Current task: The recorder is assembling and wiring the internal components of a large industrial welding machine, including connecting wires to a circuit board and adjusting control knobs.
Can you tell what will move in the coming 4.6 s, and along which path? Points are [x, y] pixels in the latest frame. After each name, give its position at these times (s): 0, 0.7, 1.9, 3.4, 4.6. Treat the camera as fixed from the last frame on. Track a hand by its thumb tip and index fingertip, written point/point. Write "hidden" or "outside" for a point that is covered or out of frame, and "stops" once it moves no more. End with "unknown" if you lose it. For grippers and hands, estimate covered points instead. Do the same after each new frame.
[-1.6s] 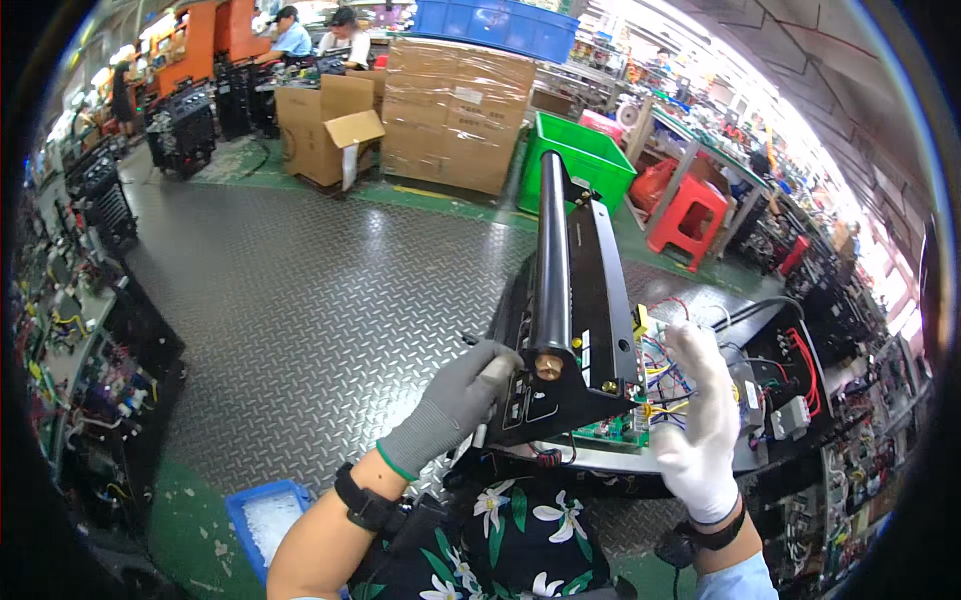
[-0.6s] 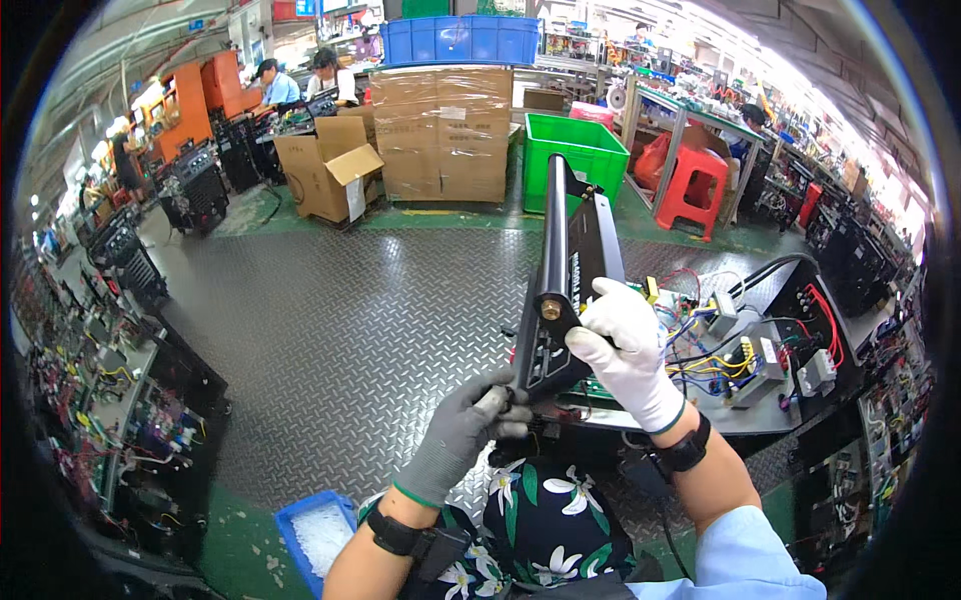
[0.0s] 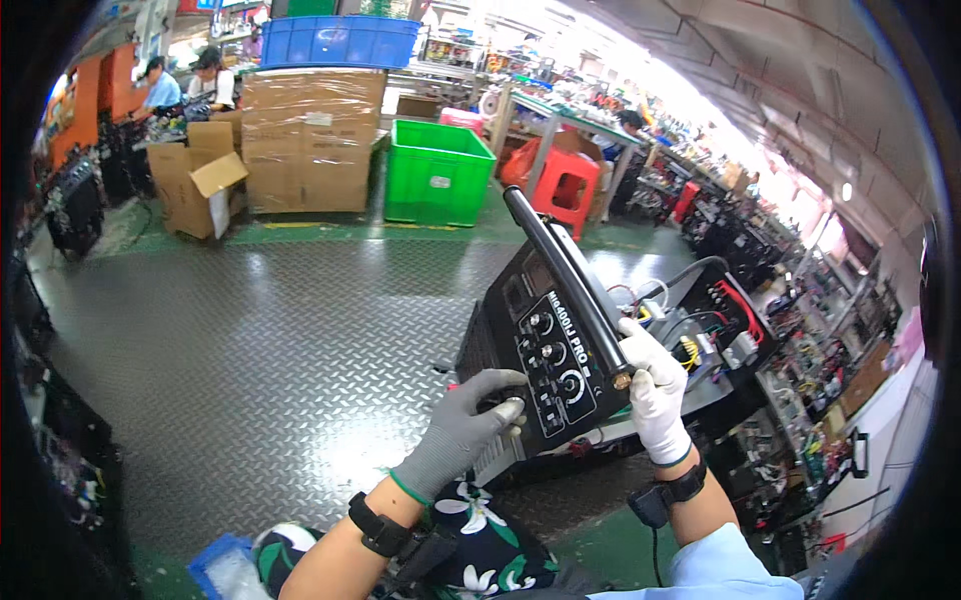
black MIG welding machine with open chassis: [598, 357] [572, 351] stops
large silver-topped control knob: [569, 385] [558, 369] [610, 401] [625, 400] [620, 398]
left hand: [512, 404]/[516, 382] [556, 369]/[562, 361] [520, 331]/[516, 306] [530, 308]/[514, 300] [529, 311]/[513, 299]
right hand: [624, 376]/[614, 362] [584, 451]/[575, 414] [591, 412]/[605, 374] [599, 412]/[612, 386] [596, 409]/[610, 377]

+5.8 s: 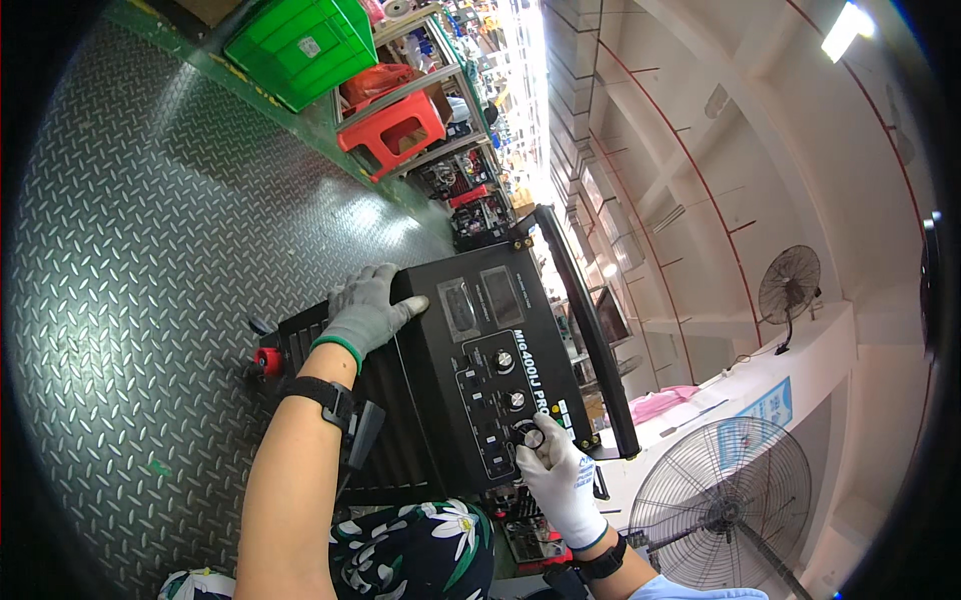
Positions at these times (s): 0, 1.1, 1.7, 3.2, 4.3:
large silver-topped control knob: [533, 438] [533, 438] [529, 436] [513, 415] [514, 415]
left hand: [422, 304]/[387, 267] [421, 303]/[389, 269] [422, 305]/[386, 267] [501, 427]/[509, 398] [476, 420]/[512, 402]
right hand: [520, 451]/[538, 416] [523, 450]/[537, 416] [524, 448]/[534, 416] [468, 532]/[481, 494] [464, 535]/[462, 507]

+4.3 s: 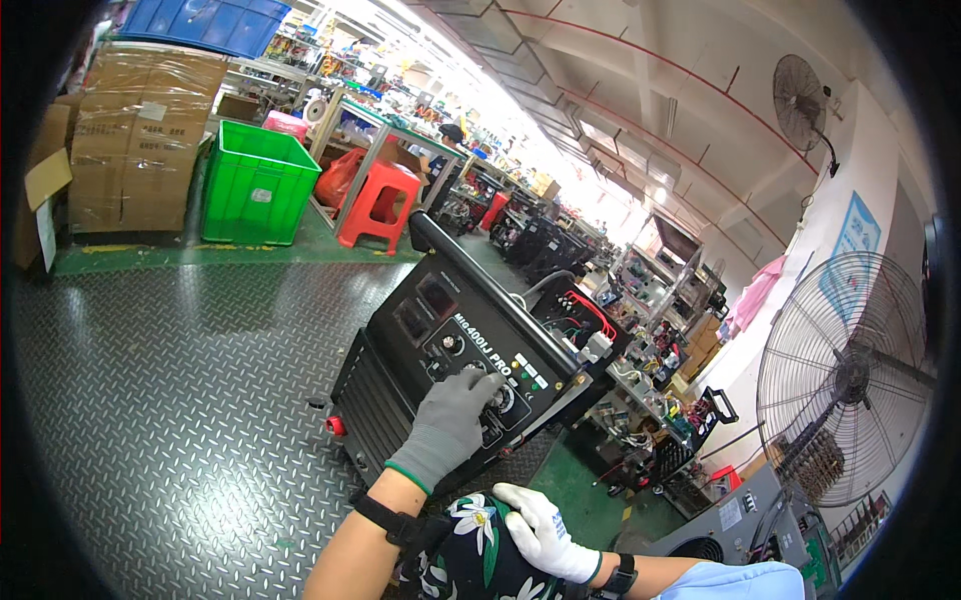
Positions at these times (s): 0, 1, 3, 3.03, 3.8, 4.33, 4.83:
black MIG welding machine with open chassis: [473, 363] [473, 363] [417, 391] [417, 392] [428, 419] [427, 426] [459, 415]
left hand: [473, 414]/[499, 386] [455, 384]/[468, 363] [403, 479]/[379, 454] [397, 477]/[375, 452] [303, 521]/[275, 506] [338, 539]/[302, 527] [514, 471]/[510, 452]
right hand: [510, 519]/[500, 494] [540, 443]/[546, 414] [575, 413]/[563, 415] [573, 411]/[561, 413] [586, 444]/[568, 453] [603, 458]/[588, 460] [575, 480]/[573, 480]

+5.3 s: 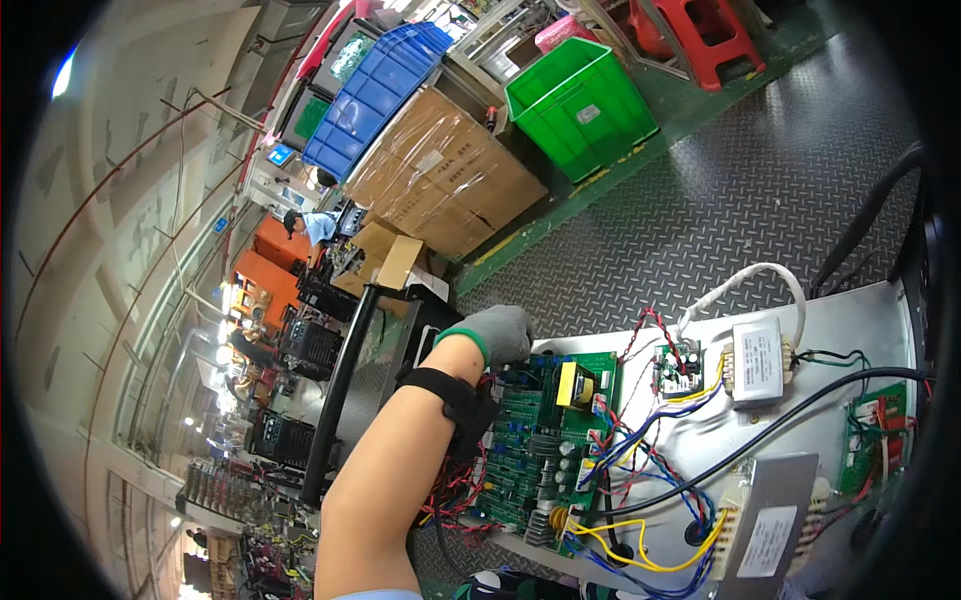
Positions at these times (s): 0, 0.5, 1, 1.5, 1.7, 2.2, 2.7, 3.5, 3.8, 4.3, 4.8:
left hand: [524, 350]/[523, 345] [493, 354]/[495, 347] [336, 432]/[333, 396] [351, 473]/[341, 441] [354, 478]/[348, 451] [346, 475]/[352, 460] [411, 396]/[416, 377] [493, 370]/[495, 357] [496, 363]/[501, 361] [501, 353]/[504, 335] [374, 359]/[342, 301]
right hand: outside outside outside [511, 352]/[519, 329] [507, 361]/[515, 348] [507, 379]/[518, 360] [629, 326]/[644, 303] [640, 361]/[639, 352] [583, 334]/[583, 330] [521, 345]/[524, 343] [539, 325]/[543, 317]

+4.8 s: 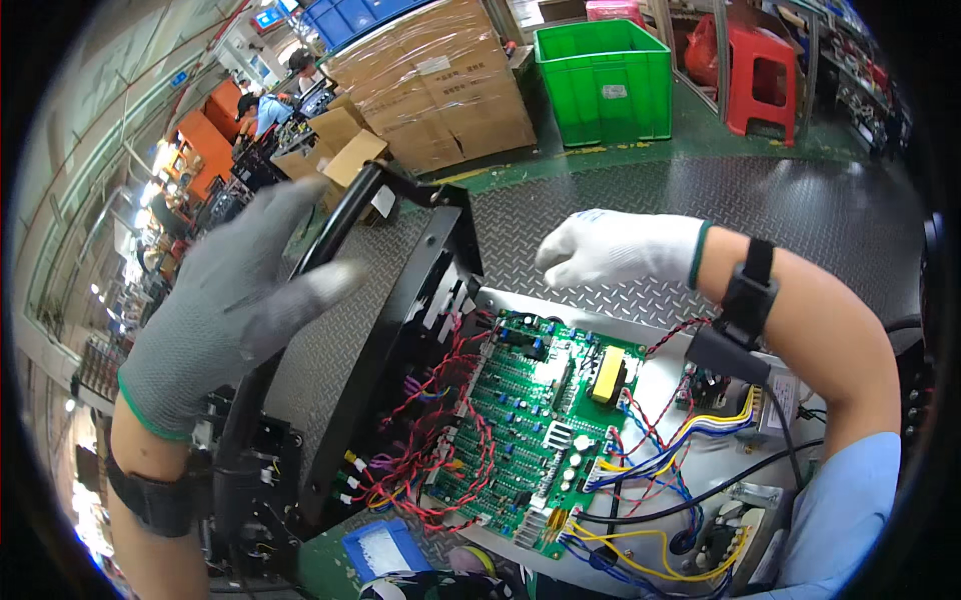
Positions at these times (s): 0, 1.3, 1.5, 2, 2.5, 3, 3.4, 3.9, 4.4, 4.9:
black cable with white connector: hidden hidden hidden hidden [553, 364] [505, 412] [509, 355] [516, 354] [519, 335] [496, 369]
left hand: [369, 280]/[336, 175] [317, 415]/[305, 322] [302, 438]/[291, 342] [508, 263]/[509, 278] [539, 355]/[556, 365] [549, 397]/[566, 399] [494, 321]/[489, 321] [461, 337]/[455, 347] [475, 325]/[475, 325] [467, 320]/[463, 320]
right hand: [554, 287]/[549, 277] [674, 444]/[659, 435] [656, 374]/[648, 372] [648, 313]/[638, 326] [588, 370]/[563, 375] [575, 384]/[551, 394] [572, 383]/[551, 394] [587, 348]/[567, 356] [588, 338]/[571, 346] [527, 390]/[535, 406]

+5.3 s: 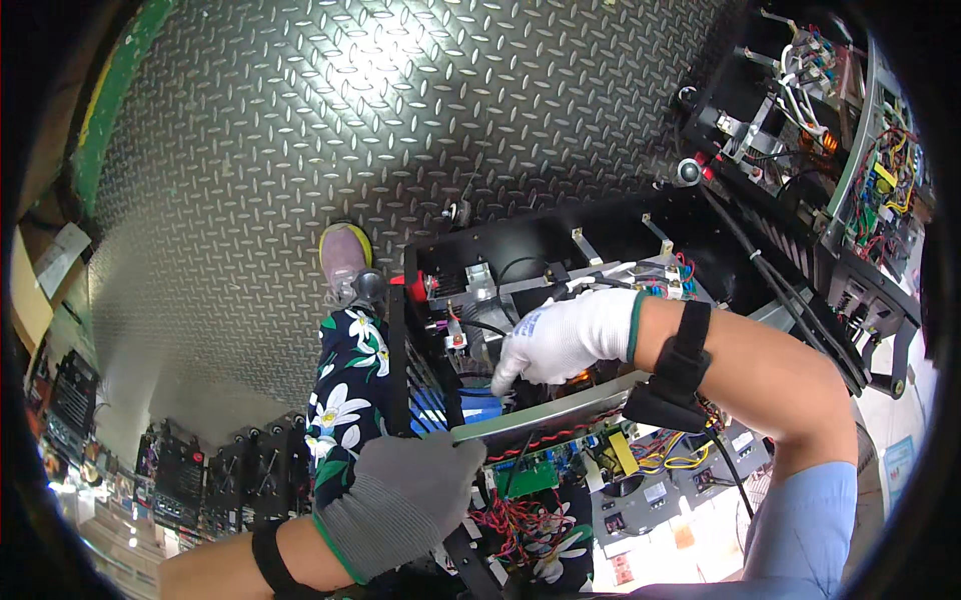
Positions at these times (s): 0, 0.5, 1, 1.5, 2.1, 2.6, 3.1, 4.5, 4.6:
black cable with white connector: [515, 465] [517, 469] [514, 470] [496, 464] [502, 466] [466, 444] [444, 430] [433, 432] [435, 433]
left hand: [465, 479]/[458, 465] [459, 483]/[450, 473] [466, 504]/[462, 486] [462, 528]/[467, 512] [472, 482]/[473, 450] [453, 478]/[438, 445] [433, 474]/[417, 446] [428, 480]/[417, 471] [433, 480]/[420, 469]
right hand: [539, 375]/[497, 390] [558, 401]/[546, 397] [555, 417]/[542, 407] [539, 413]/[513, 417] [665, 491]/[658, 458] [602, 529]/[597, 506] [610, 514]/[606, 495] [606, 495]/[596, 481] [606, 495]/[598, 480]

